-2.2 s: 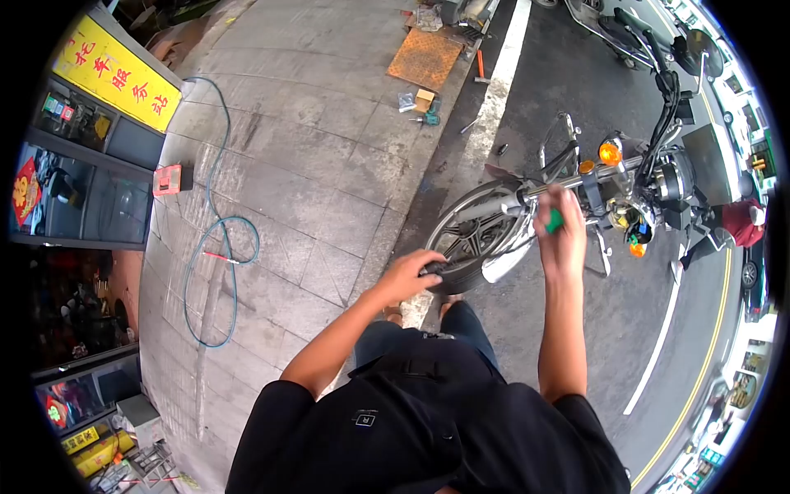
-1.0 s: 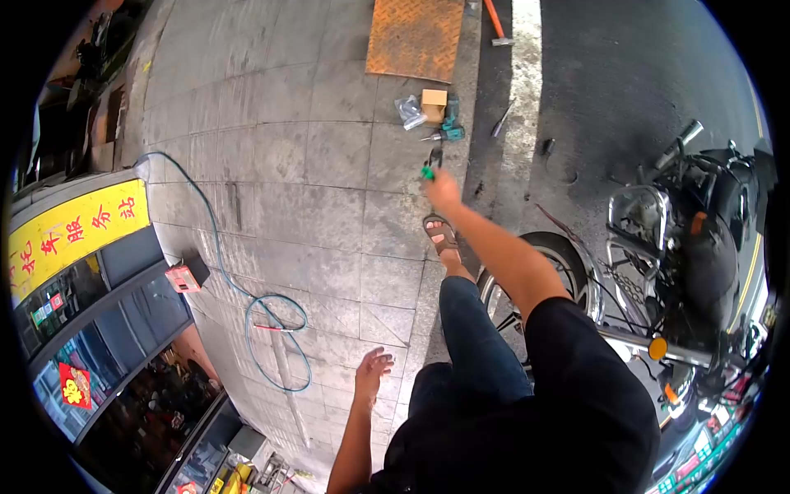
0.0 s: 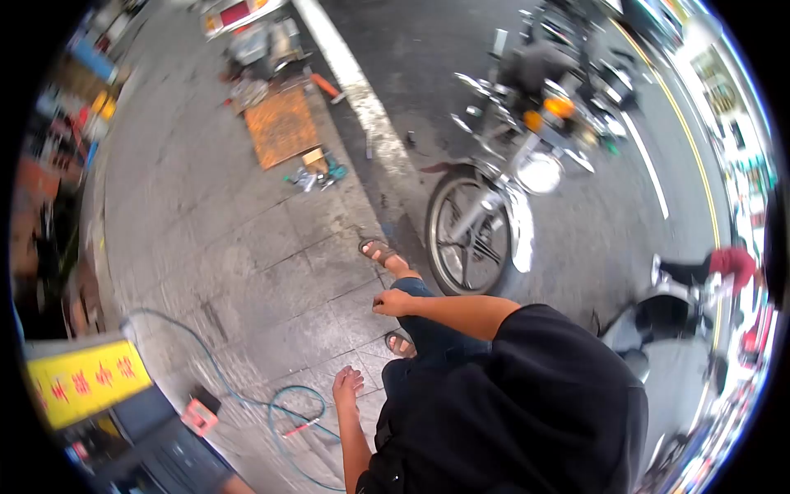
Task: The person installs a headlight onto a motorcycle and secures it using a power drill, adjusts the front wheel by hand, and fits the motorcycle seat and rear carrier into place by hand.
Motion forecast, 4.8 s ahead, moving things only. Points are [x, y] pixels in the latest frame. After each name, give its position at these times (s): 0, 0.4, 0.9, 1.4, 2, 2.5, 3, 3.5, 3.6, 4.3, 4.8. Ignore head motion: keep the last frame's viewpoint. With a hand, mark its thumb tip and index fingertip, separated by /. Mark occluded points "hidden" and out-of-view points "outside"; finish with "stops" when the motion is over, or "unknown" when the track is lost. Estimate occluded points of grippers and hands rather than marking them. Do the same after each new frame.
round chrome-rimmed headlight: [538, 172] [538, 172] [538, 172] [538, 172] [546, 179] [572, 208] [587, 199] [596, 197] [595, 195] [593, 182] [585, 155]
left hand: [350, 370]/[349, 367] [400, 345]/[396, 338] [530, 261]/[521, 260] [544, 164]/[521, 159] [542, 167]/[529, 170] [568, 200]/[554, 199] [579, 182]/[565, 178] [589, 176]/[575, 174] [586, 176]/[573, 171] [582, 155]/[583, 159] [575, 134]/[573, 140]
right hand: [374, 312]/[376, 309] [493, 337]/[492, 331] [589, 342]/[585, 344] [611, 303]/[607, 306] [629, 266]/[626, 269] [609, 160]/[616, 125] [608, 150]/[614, 126] [612, 145]/[615, 129] [612, 145]/[616, 129] [610, 144]/[613, 131] [608, 145]/[594, 143]

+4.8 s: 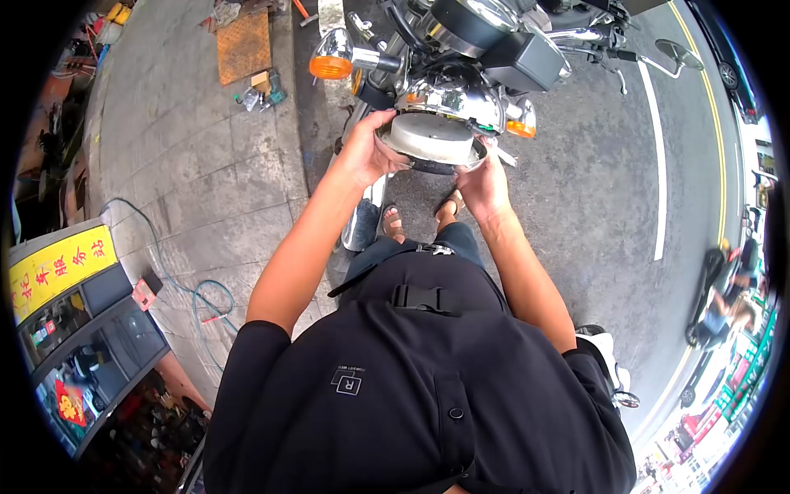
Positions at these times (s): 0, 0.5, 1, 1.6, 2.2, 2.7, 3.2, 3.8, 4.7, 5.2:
round chrome-rimmed headlight: [431, 141] [437, 155] [454, 147] [446, 167] [443, 168] [445, 157] [449, 152] [449, 141] stops
left hand: [391, 108]/[407, 116] [383, 118]/[411, 124] [389, 119]/[419, 123] [400, 149]/[412, 144] [396, 141]/[408, 137] [400, 134]/[409, 132] [412, 129]/[418, 129] [402, 115]/[413, 129] [415, 123]/[413, 101] [410, 128]/[404, 102]
right hand: [486, 136]/[469, 127] [487, 151]/[468, 143] [489, 138]/[471, 128] [484, 146]/[468, 137] [475, 144]/[461, 135] [485, 140]/[469, 135] [488, 140]/[476, 131] [492, 161]/[500, 136] [498, 144]/[498, 128] [488, 138]/[506, 105]

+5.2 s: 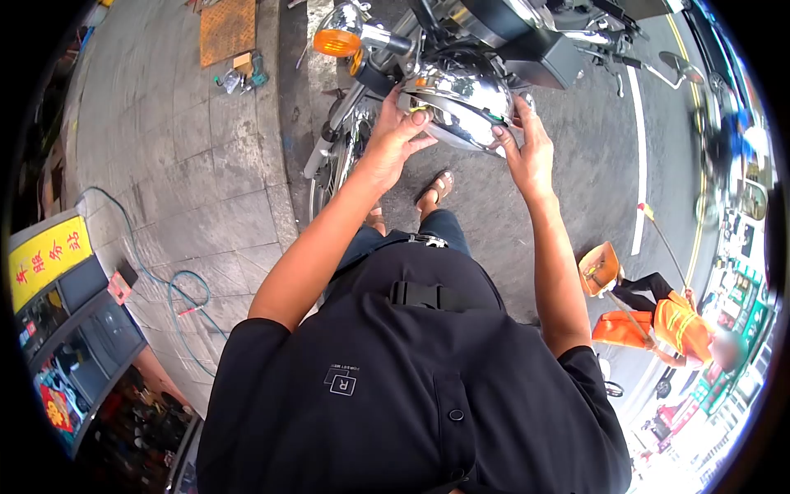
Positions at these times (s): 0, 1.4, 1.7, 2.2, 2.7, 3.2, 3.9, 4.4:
left hand: [422, 113]/[409, 86] [406, 102]/[413, 96] [411, 100]/[420, 95] [425, 106]/[422, 116] [431, 108]/[427, 120] [443, 108]/[402, 88] [400, 97]/[419, 82] [402, 100]/[419, 90]
right hand: [495, 129]/[515, 98] [536, 105]/[508, 92] [540, 104]/[508, 96] [537, 98]/[515, 97] [532, 100]/[518, 93] [537, 98]/[520, 90] [512, 112]/[501, 102] [496, 97]/[501, 103]

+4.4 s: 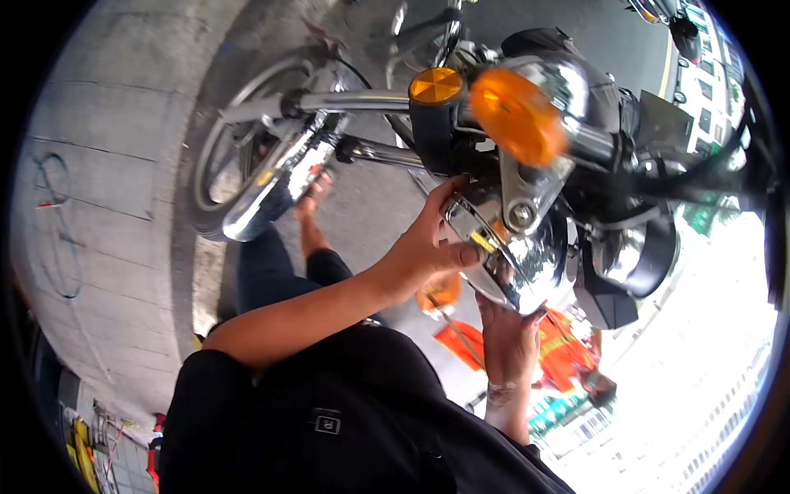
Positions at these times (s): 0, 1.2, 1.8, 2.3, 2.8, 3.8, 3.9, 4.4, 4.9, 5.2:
round chrome-rimmed headlight: [479, 257] [468, 248] [470, 251] [474, 253] [439, 263] [458, 268] [470, 269] [483, 271] [471, 275] [480, 266]
left hand: [479, 252]/[463, 179] [461, 255]/[469, 192] [441, 226]/[476, 199] [449, 247]/[476, 198] [433, 200]/[457, 202] [440, 195]/[458, 178] [460, 220]/[470, 195] [536, 269]/[496, 205] [577, 343]/[519, 211] [563, 296]/[538, 208]
right hand: [550, 313]/[525, 263] [541, 271]/[510, 230] [544, 278]/[509, 233] [535, 270]/[510, 227] [459, 272]/[490, 257] [466, 237]/[489, 225] [470, 243]/[486, 224] [481, 257]/[494, 227] [475, 250]/[492, 225] [465, 244]/[481, 217]

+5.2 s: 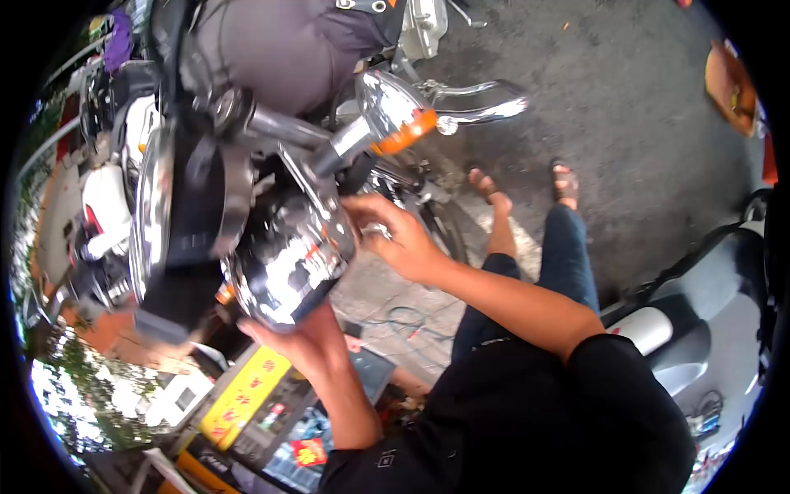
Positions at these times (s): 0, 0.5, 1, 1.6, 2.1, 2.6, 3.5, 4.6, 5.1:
round chrome-rimmed headlight: [323, 284] [315, 288] [318, 270] [303, 325] [285, 292] hidden hidden hidden [288, 324]
teal cordless drill: hidden hidden [314, 164] [314, 164] [314, 164] [314, 164] [322, 177] [461, 351] [528, 276]
left hand: [235, 327]/[246, 264] [247, 323]/[264, 269] [291, 291]/[283, 239] [309, 301]/[279, 267] [291, 274]/[282, 265] [330, 178]/[322, 174] [337, 187]/[339, 181] [462, 359]/[457, 340] [544, 296]/[537, 285]
right hand: [359, 243]/[345, 202] [431, 297]/[427, 269] [313, 300]/[349, 235] [314, 356]/[294, 351] [306, 308]/[245, 303] [358, 358]/[288, 355] [376, 358]/[331, 359] [273, 300]/[244, 312] [280, 313]/[256, 330]

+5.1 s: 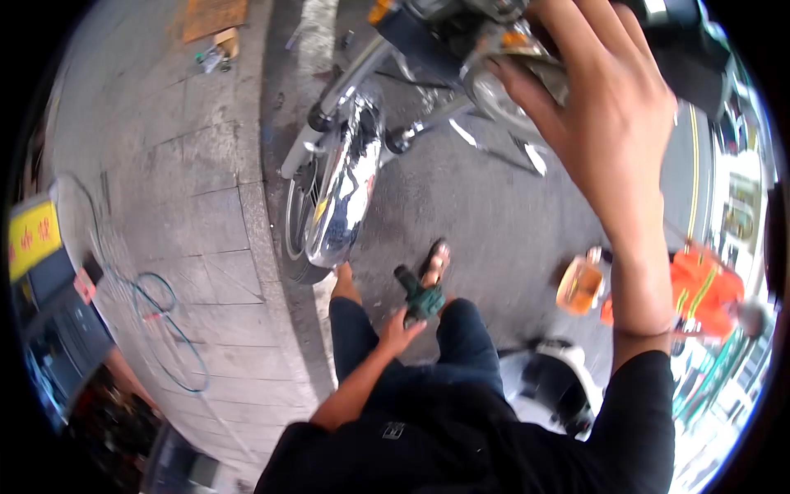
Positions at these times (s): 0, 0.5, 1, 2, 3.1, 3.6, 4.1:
round chrome-rimmed headlight: [518, 99] [533, 130] [532, 112] [565, 127] [576, 131] stops
teal cordless drill: [421, 298] [422, 248] [410, 210] [424, 224] stops
left hand: [425, 324]/[411, 313] [427, 267]/[413, 260] [416, 231]/[404, 223] [659, 82]/[617, 16] [644, 157]/[636, 78] [648, 151]/[639, 62] [655, 157]/[644, 64]
right hand: [529, 79]/[568, 48] [534, 114]/[564, 82] [601, 143]/[627, 115] [549, 150]/[603, 136] [538, 136]/[572, 112] [536, 131]/[565, 113] [518, 129]/[539, 125]

